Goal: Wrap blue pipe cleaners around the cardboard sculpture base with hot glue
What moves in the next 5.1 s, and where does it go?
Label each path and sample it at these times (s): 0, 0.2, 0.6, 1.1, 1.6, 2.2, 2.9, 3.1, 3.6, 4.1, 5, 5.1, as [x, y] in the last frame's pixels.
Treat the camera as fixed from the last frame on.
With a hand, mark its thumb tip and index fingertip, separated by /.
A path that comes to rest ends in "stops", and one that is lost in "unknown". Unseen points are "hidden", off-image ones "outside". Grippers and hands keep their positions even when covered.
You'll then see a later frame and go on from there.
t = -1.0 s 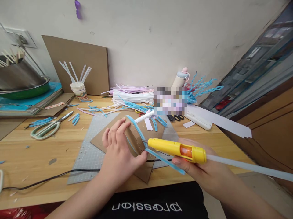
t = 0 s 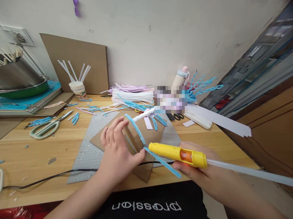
yellow hot glue gun: [179, 155] [181, 157] [201, 132] [185, 135] [189, 137] stops
cardboard-based sculpture with white stem: [136, 134] [135, 134] [134, 134] [133, 132] [135, 134] [136, 135] [136, 135] [137, 136] [137, 135] [136, 135] [128, 134] [128, 135]
blue pipe cleaner: [158, 159] [158, 159] [157, 155] [156, 153] [153, 154] [144, 140] [140, 135] [140, 133] [141, 137] [140, 137] [130, 137] [130, 138]
left hand: [139, 146]/[129, 122] [139, 145]/[129, 122] [138, 145]/[128, 121] [138, 144]/[127, 120] [140, 147]/[129, 122] [142, 146]/[130, 122] [142, 148]/[131, 124] [142, 148]/[132, 124] [140, 143]/[133, 124] [140, 142]/[131, 120] [132, 140]/[116, 121] [132, 140]/[116, 122]
right hand: [172, 159]/[183, 168] [172, 161]/[179, 166] [197, 130]/[192, 142] [180, 133]/[182, 135] [154, 155]/[148, 160] [140, 139]/[143, 141] [135, 132]/[138, 134] [135, 131]/[137, 134] [135, 133]/[138, 131] [133, 134]/[134, 130] [139, 153]/[138, 138] [138, 165]/[136, 143]

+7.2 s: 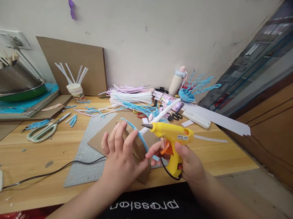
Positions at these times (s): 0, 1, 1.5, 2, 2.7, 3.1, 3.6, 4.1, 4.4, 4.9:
yellow hot glue gun: [172, 136] [182, 161] [178, 163] [177, 164] [179, 162] [178, 160] [177, 156] [195, 131] [187, 137] [184, 135]
cardboard-based sculpture with white stem: [139, 139] [136, 139] [136, 139] [136, 138] [136, 138] [136, 138] [137, 138] [136, 138] [132, 136] [128, 131]
blue pipe cleaner: [148, 152] [153, 159] [154, 162] [152, 161] [153, 159] [153, 159] [154, 159] [153, 158] [150, 156] [143, 143]
left hand: [146, 152]/[137, 133] [141, 152]/[132, 130] [140, 152]/[133, 131] [140, 152]/[132, 130] [141, 151]/[132, 130] [141, 152]/[132, 130] [142, 151]/[133, 130] [140, 151]/[132, 130] [139, 149]/[128, 128] [137, 141]/[122, 121]
right hand: [176, 143]/[164, 153] [180, 172]/[172, 159] [175, 172]/[177, 174] [171, 170]/[183, 176] [172, 167]/[181, 174] [172, 167]/[175, 172] [170, 161]/[175, 168] [188, 134]/[185, 140] [184, 137]/[186, 145] [165, 162]/[153, 153]

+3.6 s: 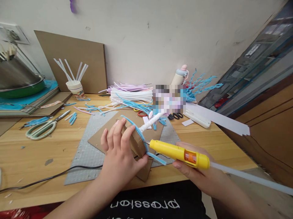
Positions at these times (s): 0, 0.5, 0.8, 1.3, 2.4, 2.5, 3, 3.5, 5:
yellow hot glue gun: [180, 154] [197, 129] [188, 136] [187, 134] stops
cardboard-based sculpture with white stem: [138, 136] [137, 136] [134, 134] [129, 129] [132, 130] [132, 130] [132, 130] [133, 132] [132, 133]
blue pipe cleaner: [155, 158] [155, 157] [152, 154] [144, 141] [143, 140] [143, 140] [139, 136] [139, 135] [137, 136]
left hand: [143, 149]/[134, 128] [141, 149]/[133, 128] [140, 148]/[130, 126] [138, 140]/[123, 118] [139, 141]/[127, 119] [139, 142]/[127, 119] [139, 143]/[127, 120] [140, 144]/[129, 121] [135, 138]/[129, 125]
right hand: [172, 160]/[177, 166] [190, 132]/[186, 138] [184, 136]/[186, 144] [167, 160]/[155, 151] [145, 136]/[143, 140] [144, 136]/[143, 139] [136, 129]/[136, 130] [133, 127]/[135, 130] [138, 130]/[137, 128]

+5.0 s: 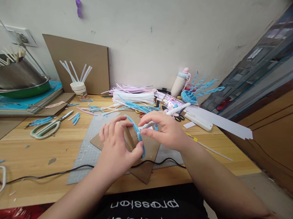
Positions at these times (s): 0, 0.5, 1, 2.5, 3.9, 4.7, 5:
yellow hot glue gun: [193, 137] [188, 140] [204, 135] [191, 157] [187, 156] [201, 137] [193, 137]
cardboard-based sculpture with white stem: [135, 134] [133, 135] [132, 135] [144, 143] [143, 143] [139, 138] [138, 138]
blue pipe cleaner: [140, 137] [138, 140] [137, 141] [153, 155] [153, 155] [148, 150] [148, 149]
left hand: [137, 139]/[132, 126] [135, 140]/[127, 125] [135, 143]/[127, 123] [145, 152]/[141, 129] [144, 151]/[141, 129] [140, 147]/[135, 125] [140, 146]/[135, 124]
right hand: [141, 131]/[140, 130] [187, 145]/[196, 152] [202, 148]/[196, 143] [187, 166]/[178, 154] [177, 163]/[180, 166] [200, 136]/[194, 139] [191, 136]/[199, 147]

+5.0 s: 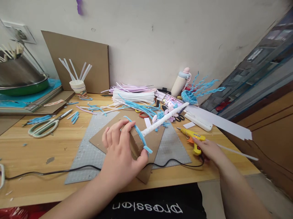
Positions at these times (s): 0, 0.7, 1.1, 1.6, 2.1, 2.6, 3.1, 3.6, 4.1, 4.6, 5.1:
cardboard-based sculpture with white stem: [138, 137] [138, 135] [139, 137] [139, 137] [140, 137] [142, 138] [143, 139] [140, 139] [134, 127] [126, 126] [130, 132]
blue pipe cleaner: [148, 149] [147, 146] [145, 140] [144, 142] [146, 143] [146, 141] [150, 147] [141, 138] [138, 129] [135, 121] [136, 136]
left hand: [140, 146]/[135, 124] [140, 144]/[134, 123] [142, 145]/[137, 123] [141, 146]/[136, 124] [142, 147]/[137, 124] [144, 148]/[139, 125] [150, 153]/[141, 127] [141, 145]/[136, 137] [133, 131]/[141, 127] [122, 128]/[127, 122] [106, 148]/[118, 142]
right hand: [191, 137]/[199, 147] [163, 173]/[151, 149] [159, 168]/[144, 139] [157, 160]/[142, 137] [146, 145]/[145, 141] [145, 144]/[148, 142] [147, 143]/[151, 144] [145, 141]/[147, 139] [142, 127]/[138, 121] [151, 123]/[144, 120] [151, 135]/[155, 118]

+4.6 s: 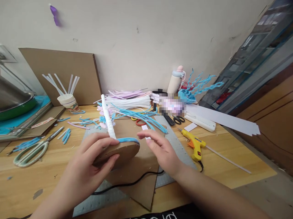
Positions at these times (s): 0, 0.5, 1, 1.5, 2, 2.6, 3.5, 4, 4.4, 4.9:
cardboard-based sculpture with white stem: [117, 148] [122, 154] [125, 156] [129, 151] [128, 148] [128, 150] [128, 149] [128, 149] [129, 152] [129, 154]
blue pipe cleaner: [128, 140] [130, 158] [133, 157] [134, 150] [133, 144] [134, 146] [134, 145] [134, 145] [135, 150] [135, 150]
left hand: [112, 152]/[118, 143] [98, 175]/[108, 171] [103, 177]/[108, 165] [117, 161]/[118, 162] [118, 157]/[119, 152] [119, 157]/[121, 154] [119, 156]/[122, 153] [120, 156]/[123, 153] [122, 160]/[125, 158] [123, 161]/[124, 157]
right hand: [146, 139]/[138, 136] [148, 153]/[149, 136] [150, 154]/[154, 141] [152, 151]/[147, 148] [151, 144]/[152, 147] [163, 138]/[161, 145] [167, 120]/[170, 130] [164, 126]/[164, 129] [165, 124]/[172, 127] [165, 126]/[169, 115]

